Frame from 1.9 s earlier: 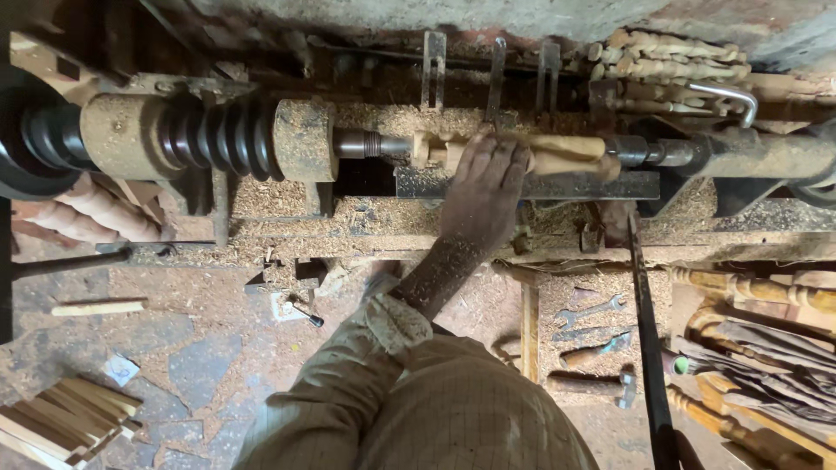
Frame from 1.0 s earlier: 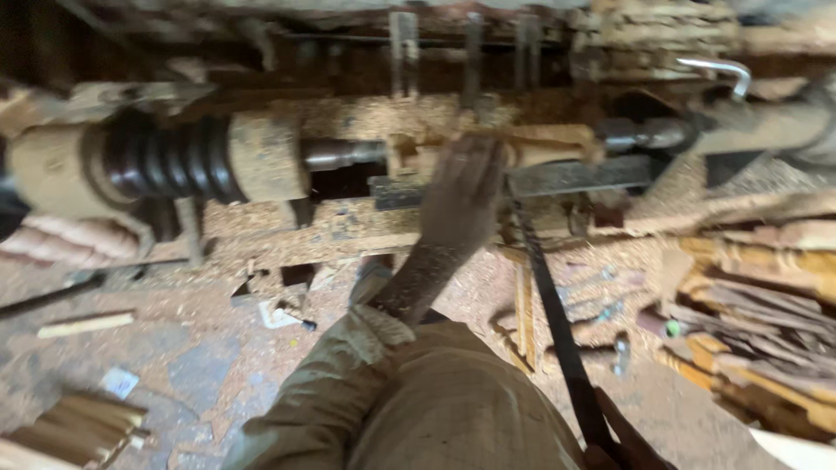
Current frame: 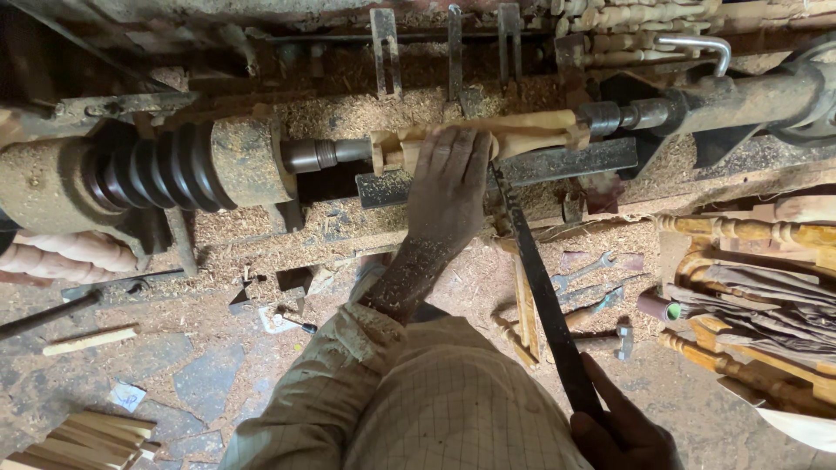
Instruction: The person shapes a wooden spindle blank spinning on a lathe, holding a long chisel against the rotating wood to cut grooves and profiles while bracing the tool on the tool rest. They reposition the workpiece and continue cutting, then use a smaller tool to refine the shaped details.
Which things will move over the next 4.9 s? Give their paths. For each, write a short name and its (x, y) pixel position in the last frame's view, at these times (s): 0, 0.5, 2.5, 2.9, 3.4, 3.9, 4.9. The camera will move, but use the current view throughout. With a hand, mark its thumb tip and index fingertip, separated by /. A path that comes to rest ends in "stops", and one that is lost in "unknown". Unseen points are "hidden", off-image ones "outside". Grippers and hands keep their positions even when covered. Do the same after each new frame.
long dark metal chisel: (546, 304) (565, 310) hidden (560, 299) (557, 300) (559, 298) (535, 300)
finished turned wooden spindle: (481, 144) (407, 227) (486, 148) (487, 148) (486, 147) (486, 146) (388, 72)
left hand: (486, 164)/(484, 130) (394, 242)/(408, 260) (494, 170)/(497, 133) (497, 178)/(493, 136) (496, 174)/(492, 135) (491, 171)/(491, 133) (349, 102)/(362, 77)

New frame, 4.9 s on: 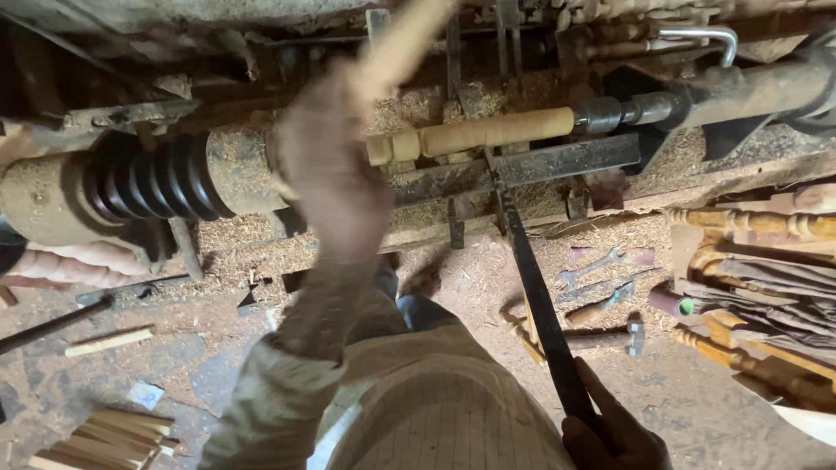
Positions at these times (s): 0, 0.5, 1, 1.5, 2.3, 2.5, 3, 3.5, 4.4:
long dark metal chisel: (539, 298) (530, 300) (522, 296) (520, 302) (514, 318) (505, 321) (479, 315) (510, 313) (519, 304)
finished turned wooden spindle: (376, 76) (240, 109) (336, 90) hidden hidden hidden hidden hidden hidden
left hand: (338, 107)/(349, 82) (251, 169)/(225, 130) (352, 121)/(338, 84) (466, 165)/(482, 161) (483, 206)/(502, 194) (473, 201)/(496, 188) (470, 198)/(496, 187) (494, 202)/(511, 192) (485, 202)/(503, 191)
right hand: (573, 424)/(592, 377) (562, 418)/(581, 374) (545, 415)/(563, 362) (540, 413)/(556, 367) (527, 431)/(547, 377) (515, 431)/(534, 381) (472, 420)/(498, 371) (527, 434)/(545, 384) (542, 428)/(556, 381)

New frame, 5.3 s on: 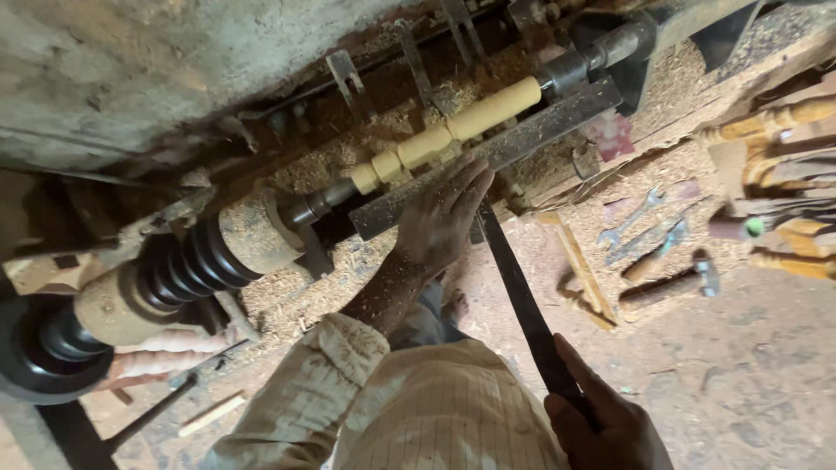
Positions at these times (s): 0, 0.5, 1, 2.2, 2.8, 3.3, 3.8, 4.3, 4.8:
long dark metal chisel: (522, 298) (579, 275) (589, 267) (612, 212) (522, 311) (528, 312) (581, 273) (580, 264) (533, 299)
left hand: (472, 187)/(490, 173) (498, 183)/(510, 166) (499, 186)/(509, 168) (488, 176)/(479, 161) (475, 201)/(491, 181) (486, 197)/(490, 177) (479, 184)/(487, 173) (472, 186)/(475, 170) (492, 192)/(495, 170)
right hand: (560, 409)/(571, 352) (657, 397)/(652, 336) (665, 368)/(651, 304) (744, 288)/(715, 240) (547, 433)/(568, 372) (545, 431)/(572, 369) (691, 396)/(678, 327) (687, 367)/(673, 304) (559, 418)/(580, 357)

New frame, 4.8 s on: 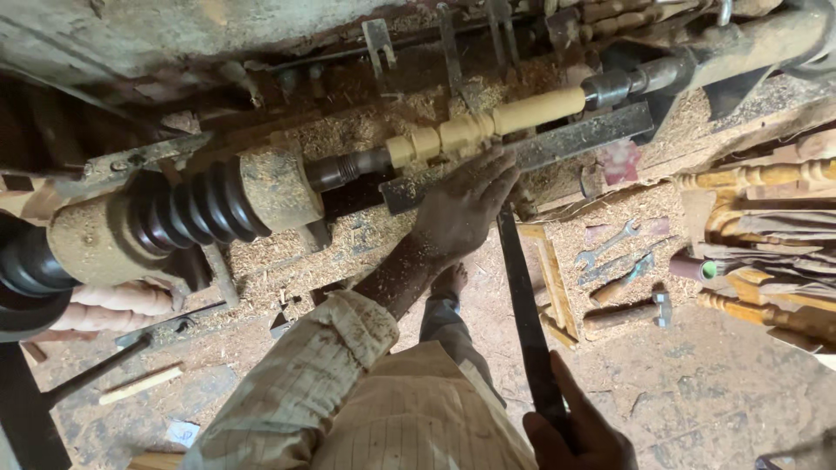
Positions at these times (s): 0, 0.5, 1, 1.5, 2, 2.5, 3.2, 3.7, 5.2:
long dark metal chisel: (525, 303) (593, 262) (575, 276) (530, 303) (592, 266) (529, 306) (565, 284) (573, 266) (569, 248)
left hand: (509, 193)/(514, 172) (510, 180)/(518, 167) (497, 181)/(505, 167) (494, 184)/(509, 178) (498, 180)/(507, 168) (501, 188)/(515, 176) (505, 180)/(516, 169) (487, 179)/(500, 171) (457, 165)/(474, 153)
right hand: (537, 419)/(563, 364) (696, 371)/(684, 325) (665, 380)/(658, 327) (560, 422)/(578, 368) (680, 368)/(674, 315) (547, 418)/(575, 372) (632, 406)/(632, 347) (661, 358)/(648, 304) (639, 329)/(621, 279)

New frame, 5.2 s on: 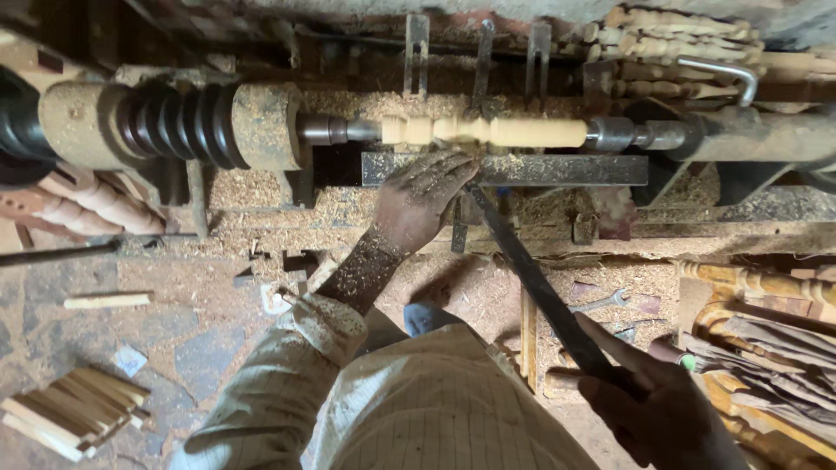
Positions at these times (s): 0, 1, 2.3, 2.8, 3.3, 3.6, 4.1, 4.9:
long dark metal chisel: (539, 285) (547, 295) (498, 321) (521, 320) (493, 321) (508, 314) (533, 310) (597, 289)
left hand: (455, 171)/(474, 164) (492, 184)/(503, 171) (487, 195)/(501, 183) (494, 205)/(504, 184) (483, 196)/(502, 188) (488, 196)/(504, 184) (493, 191)/(503, 176) (530, 174)/(498, 168)
right hand: (582, 385)/(582, 332) (581, 393)/(589, 347) (501, 435)/(529, 375) (538, 436)/(560, 383) (488, 432)/(521, 382) (516, 432)/(539, 381) (552, 411)/(568, 358) (645, 395)/(645, 344)

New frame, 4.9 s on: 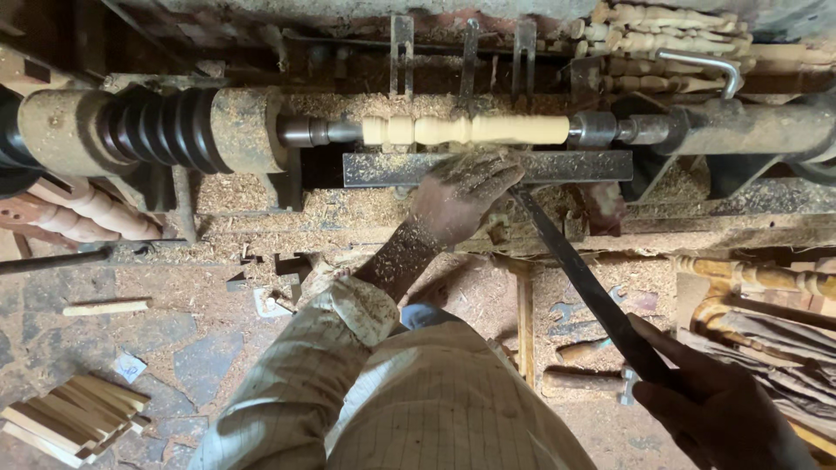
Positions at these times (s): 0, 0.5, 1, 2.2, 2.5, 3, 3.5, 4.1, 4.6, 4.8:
long dark metal chisel: (589, 287) (574, 284) (562, 282) (550, 319) (562, 317) (578, 304) (504, 315) (546, 328) (616, 302) (562, 327)
left hand: (517, 173)/(486, 167) (509, 204)/(514, 170) (505, 174)/(507, 159) (518, 210)/(558, 196) (519, 203)/(537, 188) (517, 195)/(534, 184) (507, 208)/(525, 191) (537, 209)/(547, 194) (550, 196)/(556, 183) (545, 203)/(560, 182)
right hand: (638, 393)/(638, 341) (629, 392)/(631, 338) (615, 395)/(616, 341) (527, 423)/(573, 374) (589, 433)/(609, 374) (631, 429)/(637, 366) (484, 437)/(524, 393) (535, 458)/(573, 403) (676, 413)/(675, 356) (585, 455)/(607, 398)

